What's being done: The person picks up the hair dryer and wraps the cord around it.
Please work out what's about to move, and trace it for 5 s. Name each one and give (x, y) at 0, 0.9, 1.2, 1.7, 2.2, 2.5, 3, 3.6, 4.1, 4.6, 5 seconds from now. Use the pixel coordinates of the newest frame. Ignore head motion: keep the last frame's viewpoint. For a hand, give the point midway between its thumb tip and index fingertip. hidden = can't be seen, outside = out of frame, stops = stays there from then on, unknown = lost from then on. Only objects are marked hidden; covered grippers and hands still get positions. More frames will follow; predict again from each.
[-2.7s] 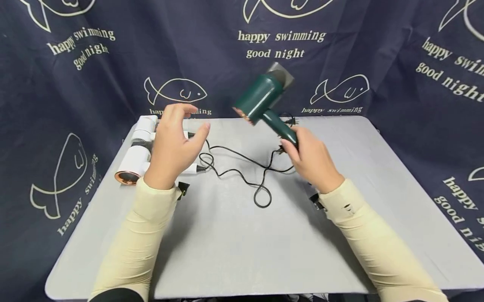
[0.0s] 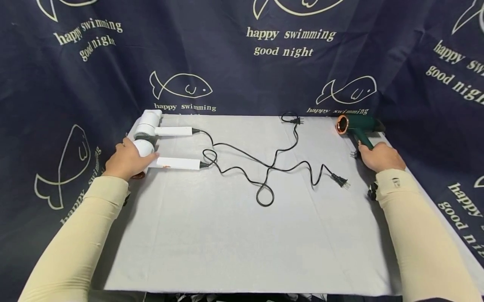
white hair dryer with black nozzle: (154, 161) (155, 160) (158, 154) (171, 142) (193, 134) (208, 133) (218, 119) (220, 110) (206, 98) (208, 109) (224, 129)
left hand: (145, 147) (146, 150) (148, 141) (163, 124) (185, 111) (196, 108) (201, 93) (214, 109) (195, 98) (198, 108) (215, 123)
right hand: (378, 149) (373, 137) (362, 136) (327, 137) (286, 143) (276, 145) (285, 132) (299, 117) (291, 121) (314, 115) (324, 113)

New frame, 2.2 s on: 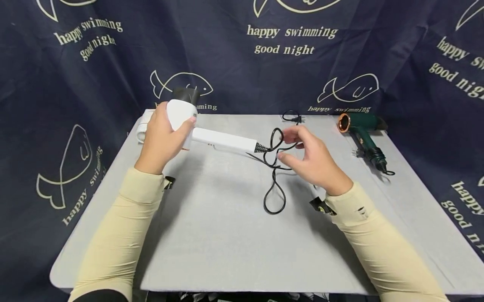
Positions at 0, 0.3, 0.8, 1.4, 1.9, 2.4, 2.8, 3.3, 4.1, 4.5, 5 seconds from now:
white hair dryer with black nozzle: (194, 133) (207, 132) (217, 119) (219, 110) (202, 98) (206, 109) (222, 129) (216, 119) (175, 90) (193, 100) (216, 115)
left hand: (186, 110) (196, 107) (201, 92) (214, 108) (195, 97) (198, 107) (215, 122) (210, 113) (159, 84) (174, 91) (199, 100)
right hand: (287, 142) (277, 144) (286, 131) (300, 115) (291, 120) (315, 113) (326, 111) (301, 122) (269, 161) (289, 147) (321, 119)

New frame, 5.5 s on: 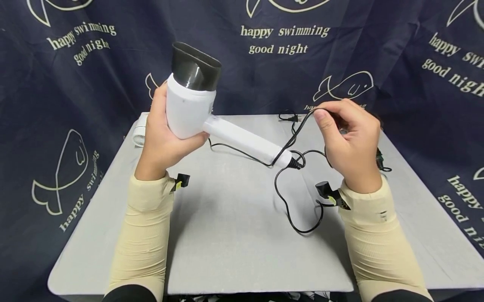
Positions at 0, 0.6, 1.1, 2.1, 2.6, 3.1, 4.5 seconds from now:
white hair dryer with black nozzle: (210, 124) (204, 118) (193, 105) (184, 101) (206, 117) (210, 123) (190, 104)
left hand: (198, 106) (194, 104) (184, 96) (169, 92) (192, 101) (196, 105) (178, 94)
right hand: (321, 110) (305, 118) (279, 136) (273, 157) (295, 134) (300, 123) (264, 149)

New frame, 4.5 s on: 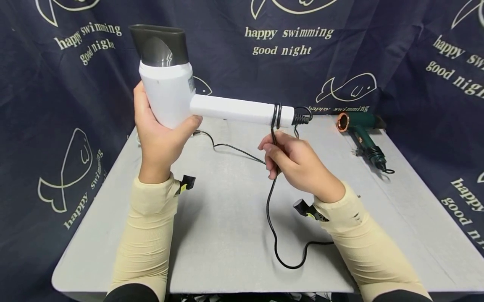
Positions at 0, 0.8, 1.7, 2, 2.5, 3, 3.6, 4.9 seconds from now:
white hair dryer with black nozzle: (196, 104) (198, 104) (198, 106) (208, 114) (217, 124) (216, 127) (209, 120) (198, 104)
left hand: (184, 93) (183, 92) (181, 94) (191, 100) (204, 108) (205, 108) (198, 102) (184, 93)
right hand: (268, 149) (265, 161) (280, 162) (295, 144) (314, 123) (311, 121) (291, 134) (273, 156)

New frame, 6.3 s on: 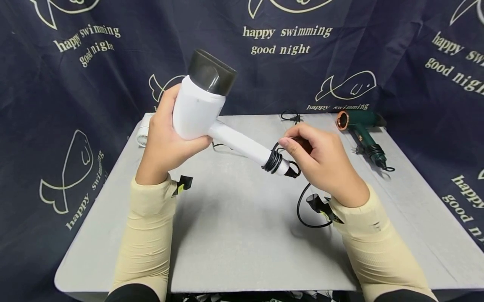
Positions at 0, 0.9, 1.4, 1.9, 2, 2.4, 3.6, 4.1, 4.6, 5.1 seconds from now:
white hair dryer with black nozzle: (215, 128) (207, 125) (200, 114) (197, 107) (196, 107) (198, 107) (215, 125) (212, 130) (209, 128) (204, 117)
left hand: (204, 111) (197, 108) (189, 100) (186, 95) (183, 94) (182, 94) (200, 106) (201, 108) (200, 109) (191, 101)
right hand: (287, 143) (285, 143) (272, 149) (264, 161) (262, 162) (265, 164) (286, 145) (288, 145) (287, 144) (277, 151)

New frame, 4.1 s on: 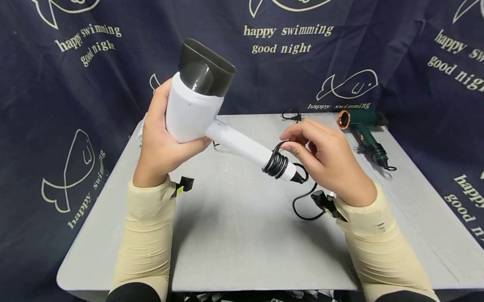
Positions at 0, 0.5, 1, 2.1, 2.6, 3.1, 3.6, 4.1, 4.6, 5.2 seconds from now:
white hair dryer with black nozzle: (212, 129) (210, 127) (204, 116) (194, 101) (203, 109) (215, 120) (219, 131) (219, 133) (208, 122) (204, 111)
left hand: (201, 107) (200, 109) (191, 100) (177, 91) (186, 97) (201, 104) (208, 110) (209, 111) (197, 103) (189, 94)
right hand: (288, 144) (287, 144) (277, 150) (264, 161) (280, 148) (289, 139) (288, 145) (285, 152) (271, 162) (264, 164)

